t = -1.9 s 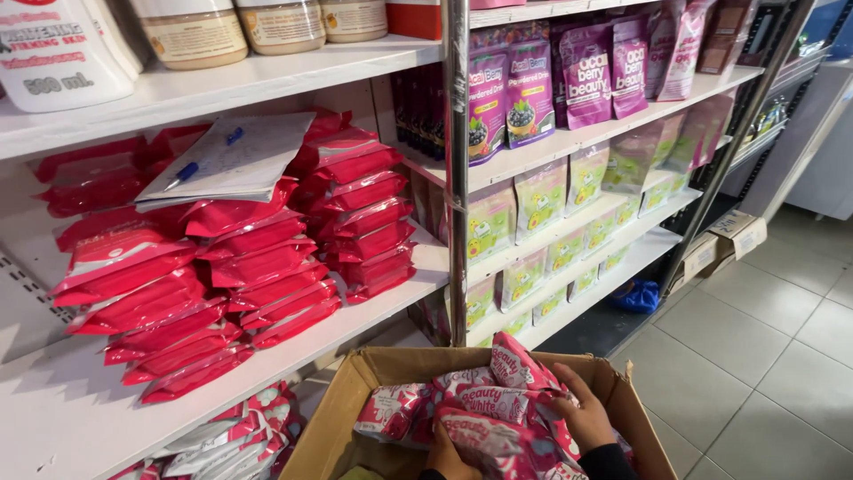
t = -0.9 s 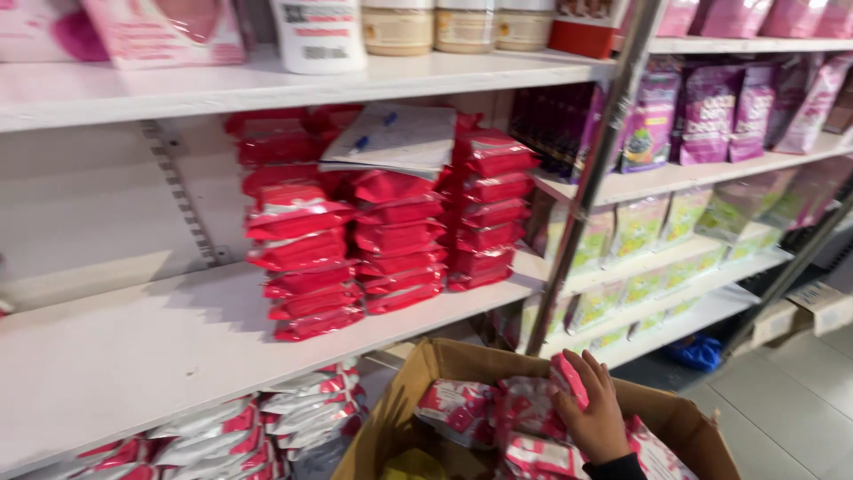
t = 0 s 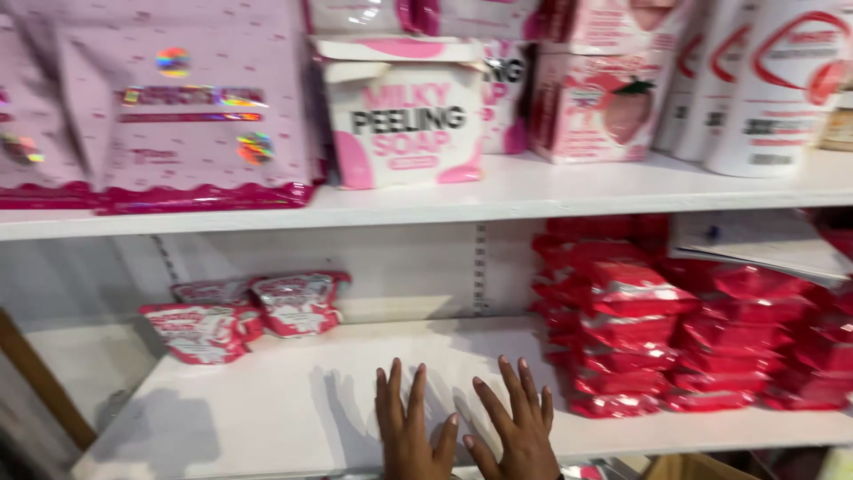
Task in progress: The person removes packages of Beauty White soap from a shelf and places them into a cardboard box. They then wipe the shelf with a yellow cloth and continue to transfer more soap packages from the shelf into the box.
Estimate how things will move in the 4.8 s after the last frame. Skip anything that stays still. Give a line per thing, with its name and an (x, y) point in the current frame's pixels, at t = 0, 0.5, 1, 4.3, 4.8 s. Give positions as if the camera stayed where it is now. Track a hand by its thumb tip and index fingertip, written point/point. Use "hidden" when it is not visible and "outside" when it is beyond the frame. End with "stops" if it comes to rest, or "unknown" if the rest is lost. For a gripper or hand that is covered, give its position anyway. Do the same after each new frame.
left hand: (452, 419)/(422, 369) (250, 372)/(189, 347) (204, 353)/(154, 338) unknown
right hand: (467, 435)/(479, 381) (319, 384)/(326, 327) (296, 330)/(296, 279) unknown

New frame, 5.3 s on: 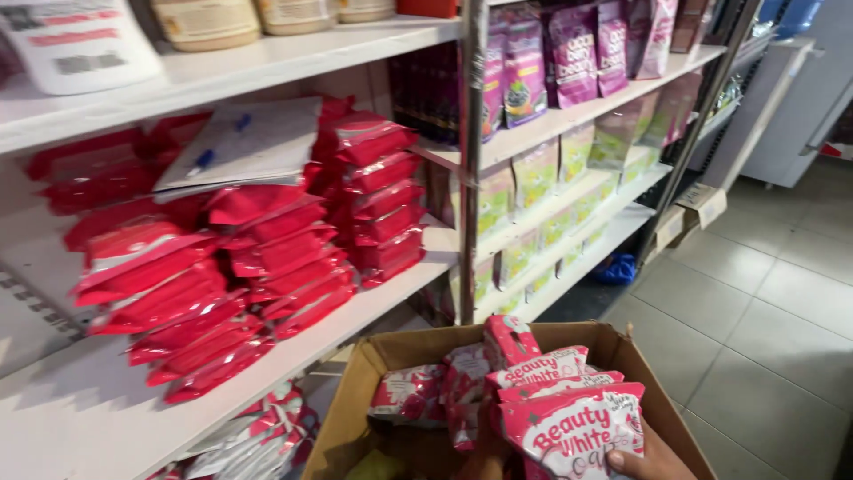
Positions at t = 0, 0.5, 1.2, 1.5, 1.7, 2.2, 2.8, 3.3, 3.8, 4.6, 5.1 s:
yellow cloth: (373, 468) (373, 468) (373, 468) outside outside (381, 440) (425, 421) (299, 443) outside outside outside
bunch of three Beauty White soap pouches: (566, 413) (599, 434) (590, 438) (581, 426) (581, 426) (581, 426) (581, 426) hidden hidden hidden hidden
right hand: (607, 462)/(603, 407) outside/(665, 459) (625, 459)/(627, 410) (553, 465)/(549, 413) (536, 479)/(526, 423) outside/(530, 422) (457, 449)/(474, 351) (378, 398)/(370, 360) outside/(105, 403) outside (20, 436)/(56, 384)

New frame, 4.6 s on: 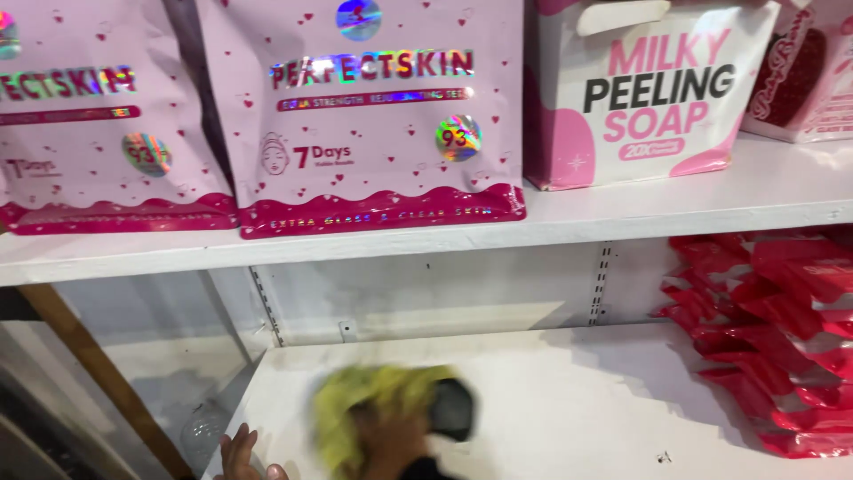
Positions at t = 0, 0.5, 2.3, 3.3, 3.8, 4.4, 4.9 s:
yellow cloth: (384, 407) (592, 354) (412, 442) (322, 412) (318, 357) (608, 367) (645, 457)
left hand: (271, 456)/(253, 434) (261, 458)/(233, 445) (261, 461)/(229, 445) (277, 474)/(235, 444) (289, 478)/(231, 446) unknown
right hand: (365, 453)/(382, 400) (531, 361)/(550, 334) outside/(398, 441) outside/(284, 429) (285, 396)/(290, 355) (547, 390)/(559, 354) outside/(612, 460)

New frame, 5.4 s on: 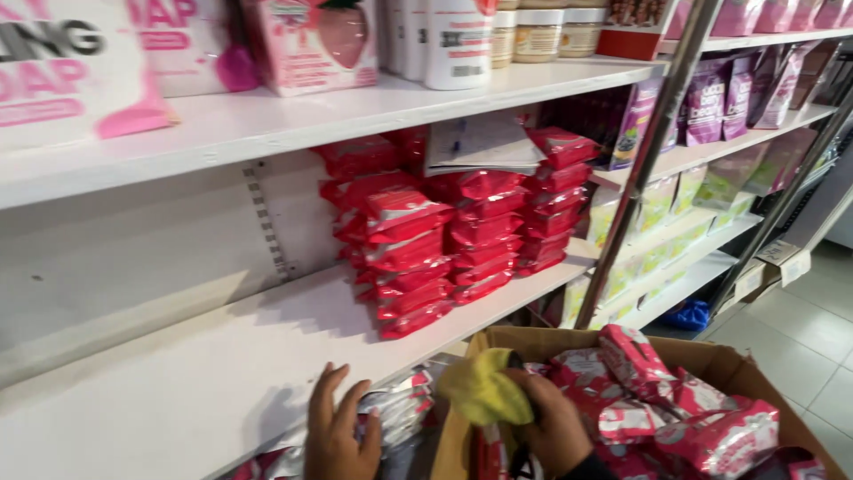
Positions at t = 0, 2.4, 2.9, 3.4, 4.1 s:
yellow cloth: (485, 387) (566, 361) (592, 345) (617, 352) (643, 359)
single pink Beauty White soap pouch: hidden hidden hidden (558, 357) (632, 363)
right hand: (517, 419)/(502, 380) (584, 399)/(574, 355) (595, 372)/(591, 335) unknown

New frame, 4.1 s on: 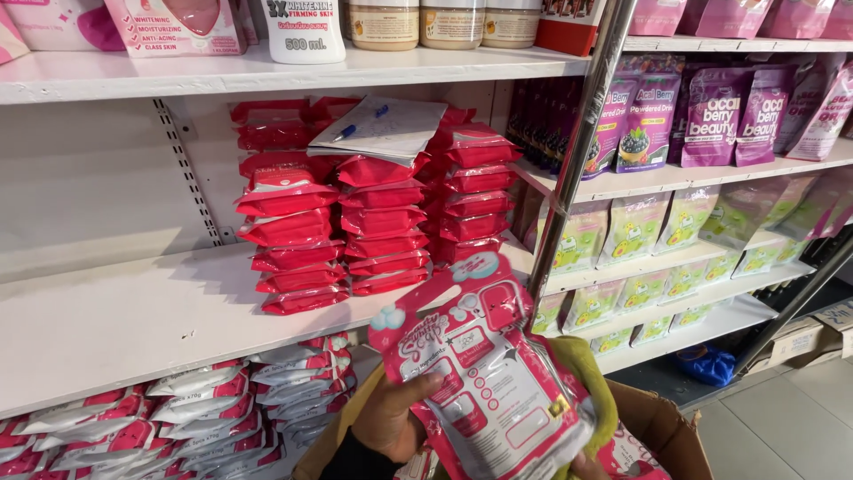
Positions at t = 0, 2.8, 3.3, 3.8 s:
yellow cloth: (586, 393) hidden hidden (539, 372)
single pink Beauty White soap pouch: (482, 380) (469, 354) (501, 344) (476, 371)
left hand: (428, 370)/(440, 333) (403, 320)/(446, 312) (481, 399)/(483, 372) (462, 399)/(490, 385)

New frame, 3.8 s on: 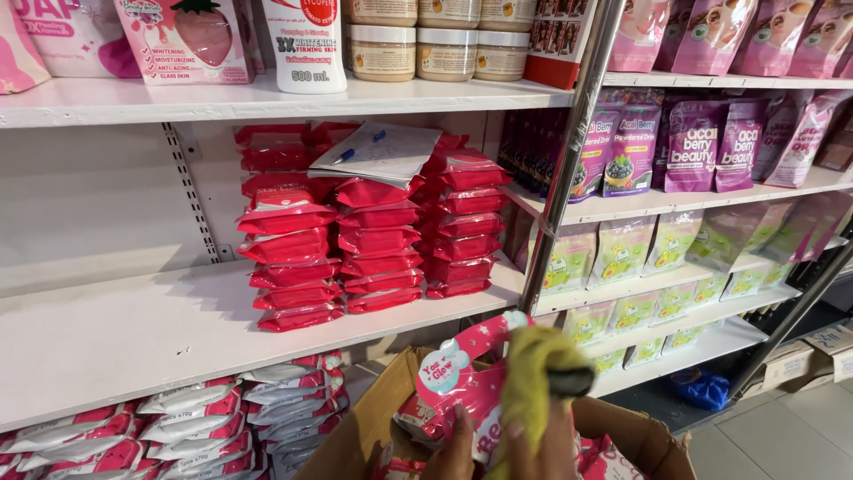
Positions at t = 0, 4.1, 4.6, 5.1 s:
yellow cloth: (536, 393) hidden hidden (421, 388)
single pink Beauty White soap pouch: (473, 393) (166, 280) (157, 276) (147, 279)
left hand: (460, 422)/(487, 407) (173, 303)/(153, 265) (166, 306)/(151, 265) (201, 303)/(163, 268)

